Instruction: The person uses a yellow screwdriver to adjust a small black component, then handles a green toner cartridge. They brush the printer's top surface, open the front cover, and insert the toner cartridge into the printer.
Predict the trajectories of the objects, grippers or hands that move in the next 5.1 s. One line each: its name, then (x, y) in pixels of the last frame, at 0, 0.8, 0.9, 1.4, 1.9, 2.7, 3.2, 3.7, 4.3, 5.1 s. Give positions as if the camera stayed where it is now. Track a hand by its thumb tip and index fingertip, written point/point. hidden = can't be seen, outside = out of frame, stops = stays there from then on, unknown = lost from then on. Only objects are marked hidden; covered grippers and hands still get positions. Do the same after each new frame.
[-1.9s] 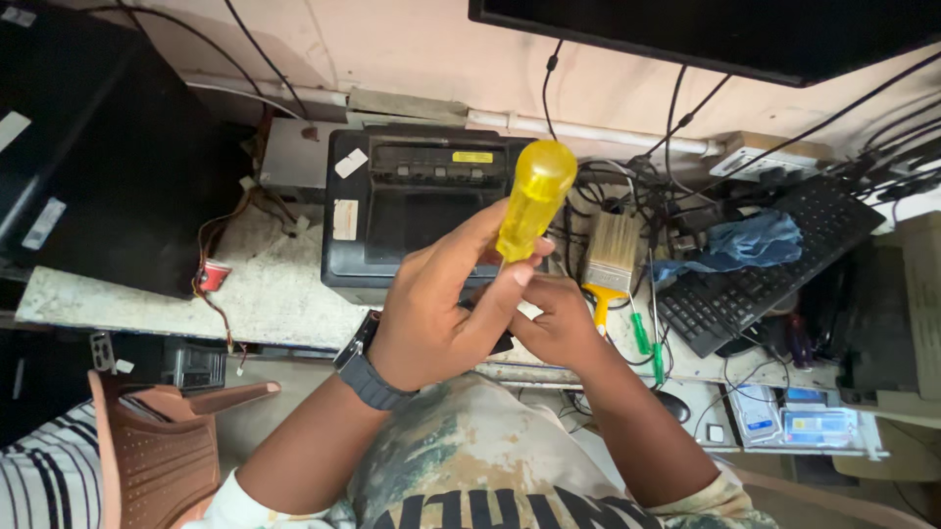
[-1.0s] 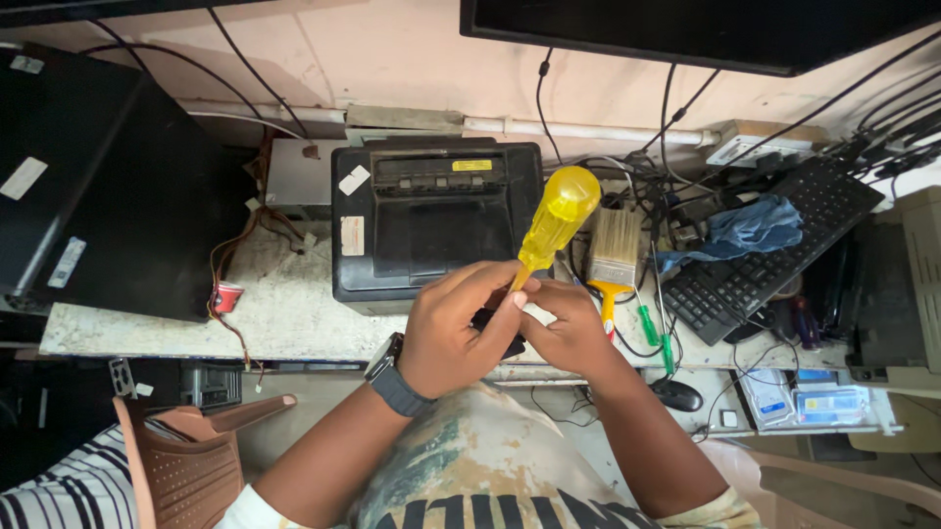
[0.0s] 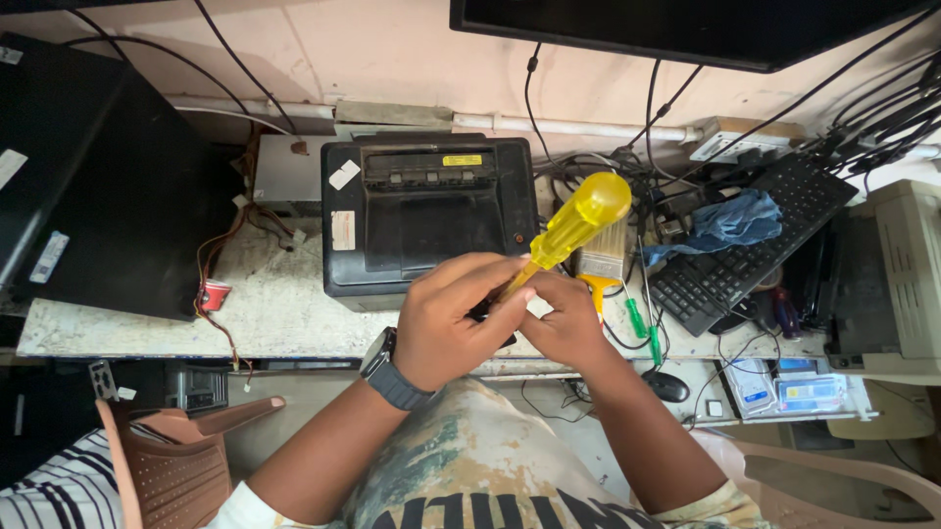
yellow screwdriver: (554, 245) (545, 245) (540, 252) (542, 243) (533, 254) (527, 256) (535, 252) (558, 273) (545, 266) (491, 245)
left hand: (524, 295)/(519, 259) (513, 295)/(520, 263) (518, 298)/(512, 265) (518, 295)/(515, 270) (521, 298)/(509, 275) (521, 299)/(505, 273) (517, 293)/(514, 270) (520, 301)/(525, 271) (516, 296)/(517, 273) (497, 292)/(512, 292)
right hand: (511, 307)/(505, 293) (507, 308)/(505, 297) (507, 311)/(505, 301) (504, 310)/(506, 289) (506, 311)/(506, 291) (507, 312)/(504, 297) (502, 312)/(498, 295) (507, 306)/(505, 296) (471, 327)/(475, 316) (473, 344)/(490, 285)

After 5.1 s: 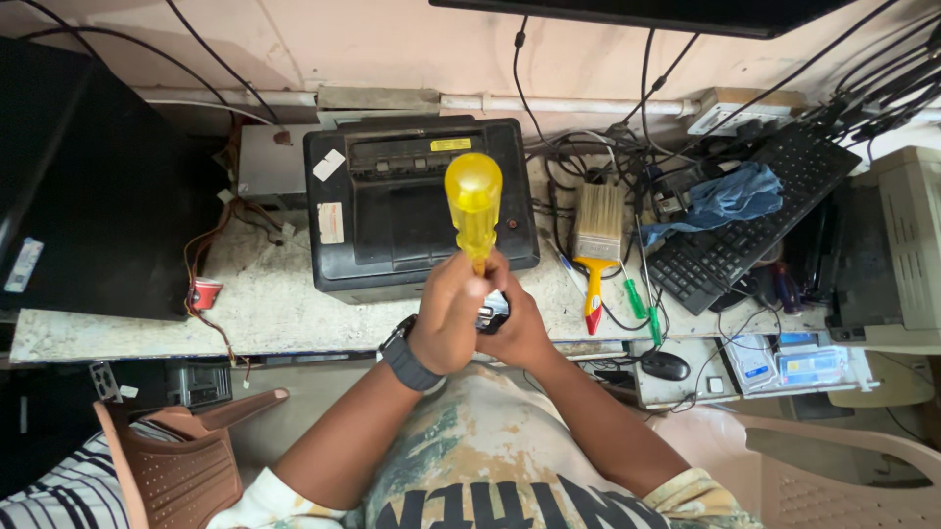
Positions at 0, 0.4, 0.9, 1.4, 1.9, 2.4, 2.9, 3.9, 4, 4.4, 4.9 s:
yellow screwdriver: (475, 232) (527, 243) (564, 268) (441, 258) (394, 275) (371, 280) (105, 398) (111, 333) (115, 347) (124, 345) (141, 358)
black toner cartridge with green drum: (491, 312) (497, 318) (483, 316) (470, 314) stops
left hand: (481, 282)/(499, 280) (503, 270)/(500, 297) (515, 299)/(518, 316) (444, 305)/(413, 317) (425, 327)/(404, 342) (394, 328)/(394, 322) (165, 400)/(251, 401) (163, 344)/(243, 355) (171, 355)/(254, 363) (182, 357)/(262, 367) (200, 371)/(281, 372)
right hand: (466, 332)/(482, 271) (465, 338)/(475, 302) (459, 341)/(474, 287) (486, 333)/(504, 264) (578, 279)/(577, 275) (564, 317)/(564, 318) (565, 298)/(560, 289) (444, 352)/(438, 349) stops

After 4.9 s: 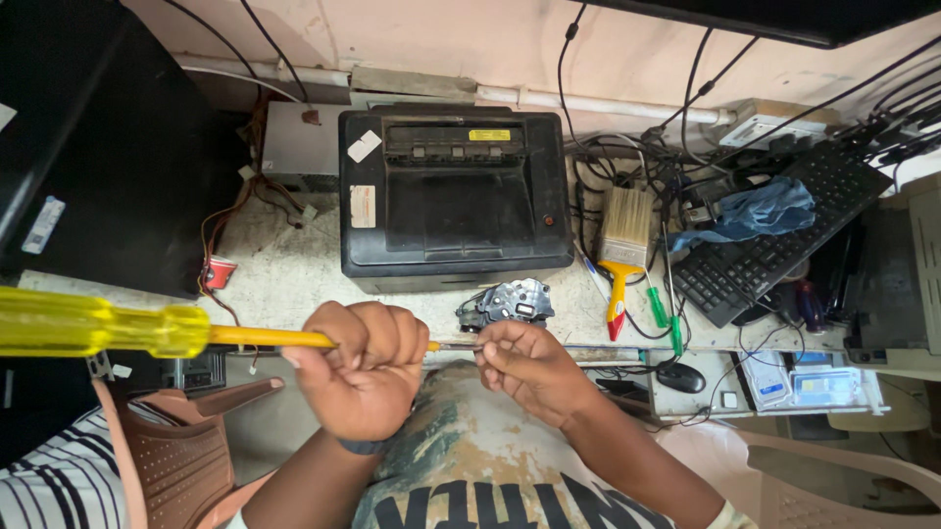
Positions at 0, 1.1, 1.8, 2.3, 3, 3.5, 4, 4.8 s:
yellow screwdriver: (221, 334) (521, 204) (541, 211) (534, 205) (553, 232) (546, 239) (548, 228) (556, 224)
left hand: (281, 351)/(353, 358) (505, 266)/(514, 284) (519, 262)/(539, 271) (513, 257)/(534, 265) (517, 288)/(507, 264) (508, 299)/(500, 264) stops
right hand: (491, 347)/(482, 349) (504, 276)/(507, 226) (524, 261)/(524, 224) (518, 257)/(519, 220) (512, 274)/(534, 245) (513, 287)/(520, 256) (520, 280)/(515, 257) (510, 284)/(517, 255)

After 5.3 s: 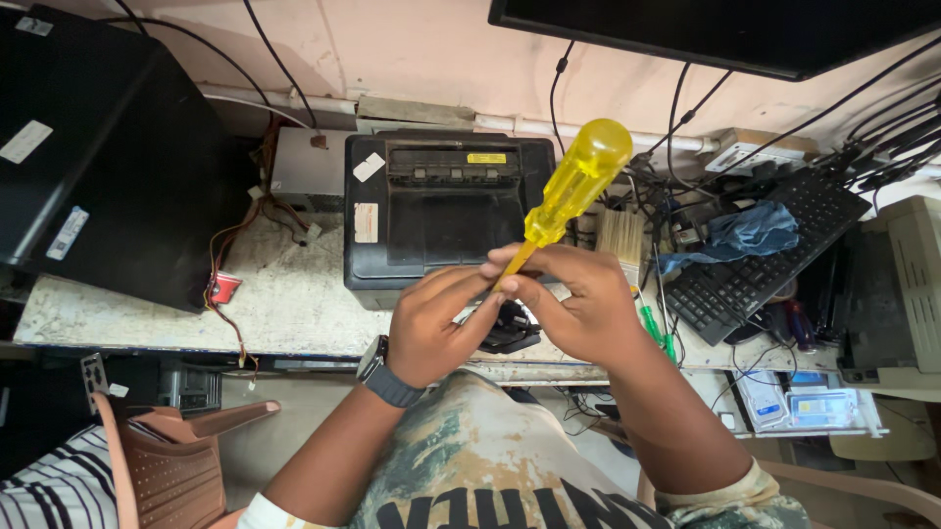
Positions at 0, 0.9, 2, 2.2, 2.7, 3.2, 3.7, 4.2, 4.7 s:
yellow screwdriver: (545, 225) (549, 228) (548, 235) (560, 220) (557, 235) (572, 244) (573, 231) (717, 346) (607, 283)
black toner cartridge with green drum: (506, 328) (506, 328) (494, 324) (494, 324) (485, 327) (486, 328) (480, 326) (492, 320) (509, 319)
left hand: (501, 298)/(496, 273) (498, 297)/(489, 280) (508, 346)/(490, 299) (510, 346)/(490, 300) (510, 347)/(488, 292) (509, 346)/(484, 303) (508, 345)/(485, 298) (508, 346)/(485, 299) (515, 349)/(492, 298)
right hand: (507, 282)/(501, 260) (494, 285)/(505, 272) (496, 296)/(497, 283) (493, 289)/(502, 275) (488, 303)/(479, 291) (492, 303)/(490, 296) (490, 294)/(492, 294) (533, 310)/(537, 304) (605, 338)/(606, 339)

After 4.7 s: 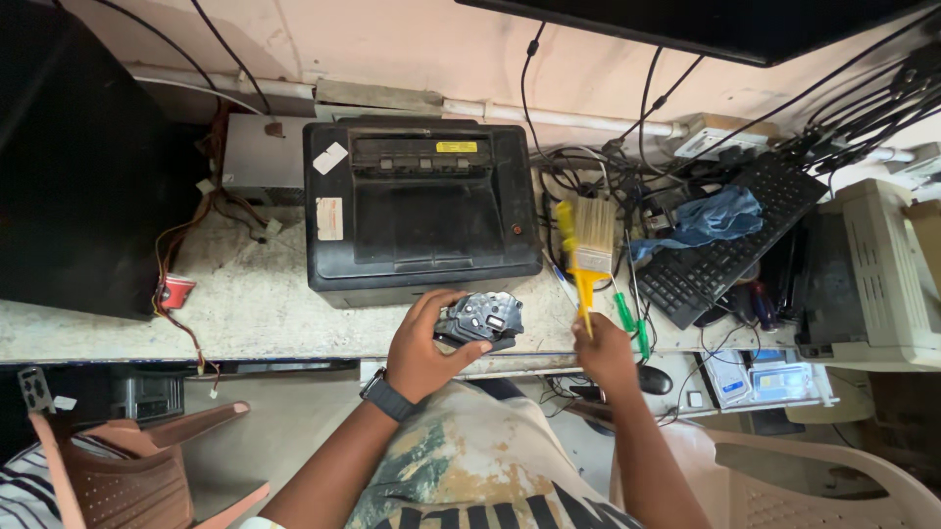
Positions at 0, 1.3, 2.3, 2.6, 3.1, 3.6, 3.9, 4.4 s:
yellow screwdriver: (576, 273) (618, 269) stops
black toner cartridge with green drum: (479, 320) (512, 365) (517, 334) (516, 336) (528, 330) (533, 332) (526, 335) (519, 327)
left hand: (487, 347)/(460, 296) (544, 384)/(510, 327) (490, 316)/(477, 297) (488, 330)/(467, 306) (476, 344)/(461, 309) (535, 382)/(512, 328) (545, 374)/(502, 319) (475, 323)/(462, 297)
right hand: (576, 326)/(577, 326) (567, 366)/(548, 332) (540, 386)/(556, 326) (596, 375)/(591, 314) (614, 292)/(611, 273) (611, 260)/(596, 254) (612, 264)/(593, 264) (587, 369)/(575, 317)

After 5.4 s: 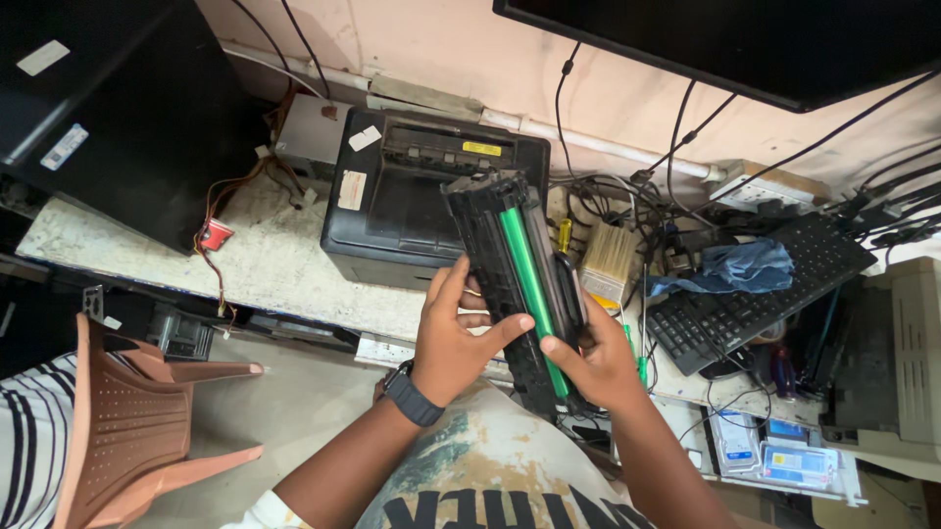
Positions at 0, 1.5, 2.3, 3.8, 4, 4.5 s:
black toner cartridge with green drum: (518, 291) (481, 315) (463, 319) (451, 300) (460, 290) (440, 252)
left hand: (527, 321)/(474, 250) (442, 314)/(463, 277) (383, 278)/(450, 263) (403, 270)/(443, 256) (426, 256)/(422, 225) (443, 213)/(407, 197)
right hand: (546, 342)/(560, 282) (579, 301)/(560, 298) (545, 371)/(541, 304) (525, 367)/(521, 317) (507, 373)/(494, 326) (490, 307)/(517, 249)

